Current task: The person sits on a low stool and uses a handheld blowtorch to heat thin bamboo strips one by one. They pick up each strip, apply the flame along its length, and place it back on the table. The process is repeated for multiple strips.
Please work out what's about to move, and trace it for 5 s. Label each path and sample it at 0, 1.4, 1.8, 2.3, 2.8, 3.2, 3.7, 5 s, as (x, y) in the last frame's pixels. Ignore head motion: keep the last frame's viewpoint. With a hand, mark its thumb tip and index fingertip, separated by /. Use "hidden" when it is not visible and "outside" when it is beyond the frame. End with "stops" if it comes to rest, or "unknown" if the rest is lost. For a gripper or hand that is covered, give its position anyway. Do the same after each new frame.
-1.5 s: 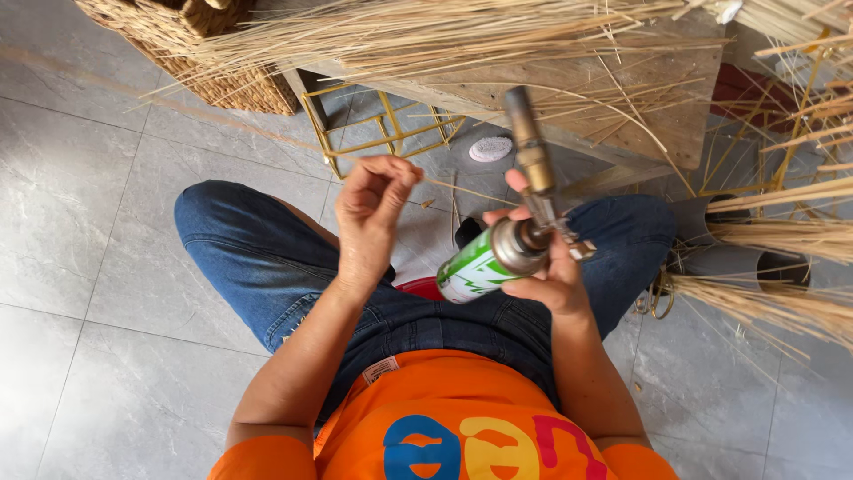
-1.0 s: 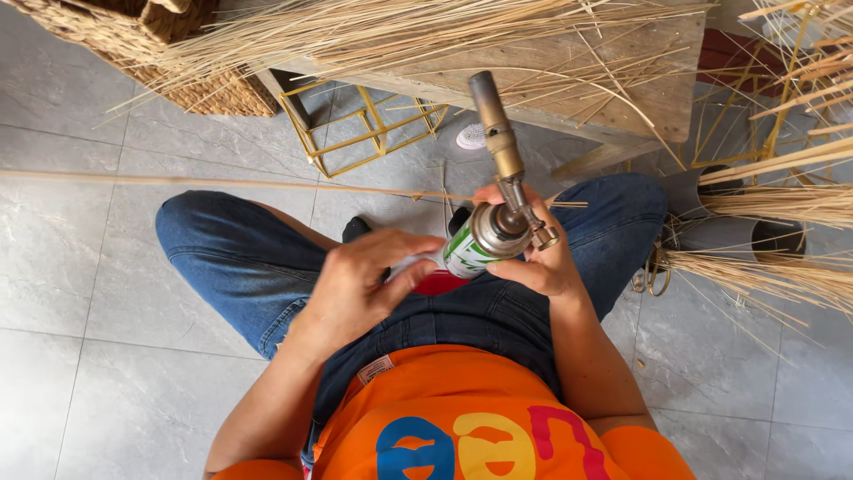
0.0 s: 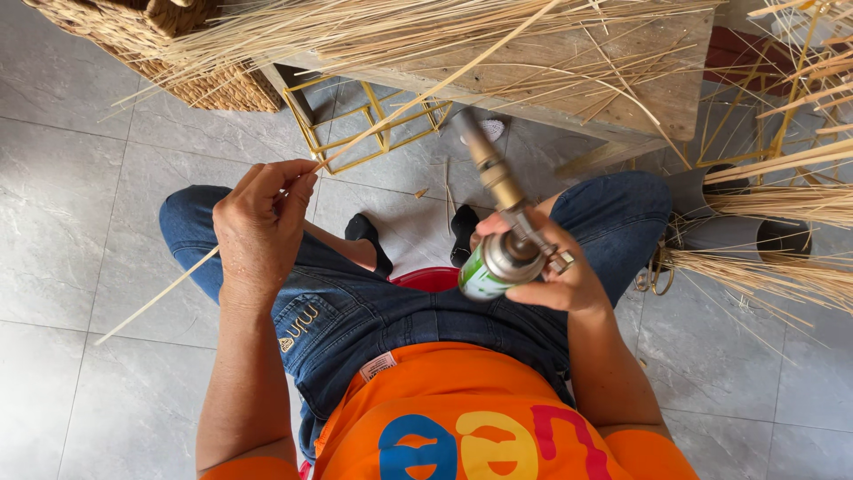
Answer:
blowtorch with green and white gas canister: (509, 243) (571, 197) (542, 216) (529, 215) (538, 210) (514, 217) (532, 198) (460, 206)
thin bamboo strip: (340, 149) (349, 157) (349, 158) (343, 158) (349, 156) (350, 153) (385, 99) hidden
left hand: (313, 175)/(309, 165) (310, 188)/(308, 177) (312, 186)/(310, 175) (309, 184)/(310, 173) (317, 181)/(319, 169) (325, 174)/(325, 163) (350, 126)/(350, 112) unknown
right hand: (512, 295)/(498, 226) (549, 252)/(567, 174) (533, 270)/(531, 198) (523, 269)/(517, 198) (529, 263)/(529, 193) (513, 270)/(507, 200) (508, 237)/(528, 178) (455, 241)/(457, 192)

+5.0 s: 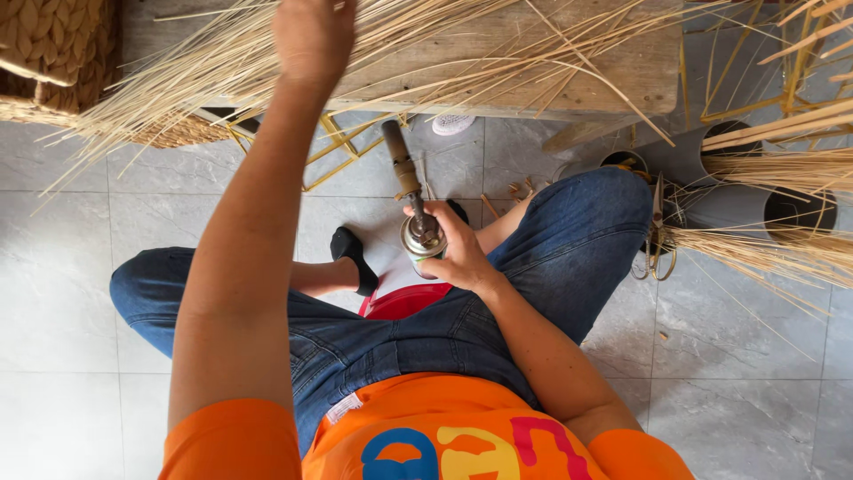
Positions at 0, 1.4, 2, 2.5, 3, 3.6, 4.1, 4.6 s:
blowtorch with green and white gas canister: (420, 224) (440, 215) (486, 220) (446, 289) (499, 252) (494, 250) (496, 247) (471, 261)
thin bamboo strip: hidden hidden (247, 132) (294, 170) (303, 180) (297, 184) (300, 184) (306, 181)
right hand: (421, 261)/(413, 210) (430, 254)/(436, 196) (467, 271)/(481, 202) (461, 343)/(432, 282) (489, 314)/(485, 231) (490, 310)/(478, 230) (491, 305)/(481, 217) (479, 317)/(457, 243)

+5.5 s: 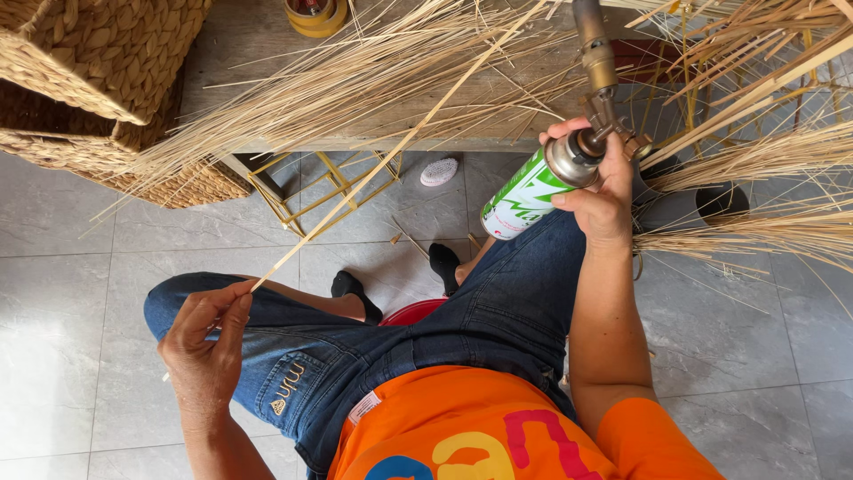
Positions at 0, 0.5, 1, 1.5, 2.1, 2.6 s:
blowtorch with green and white gas canister: (576, 149) (539, 186) (568, 169) (481, 236) (431, 276) (479, 233)
thin bamboo strip: (360, 185) (358, 187) (359, 187) (337, 188) (325, 176) (335, 173)
left hand: (247, 295)/(245, 287) (248, 294)/(247, 286) (253, 290)/(251, 282) (250, 280)/(246, 268) (269, 257)/(262, 245) (294, 255)/(289, 245)
right hand: (559, 200)/(574, 125) (535, 237)/(533, 166) (550, 218)/(562, 143) (491, 288)/(469, 224) (463, 327)/(422, 279) (481, 285)/(468, 217)

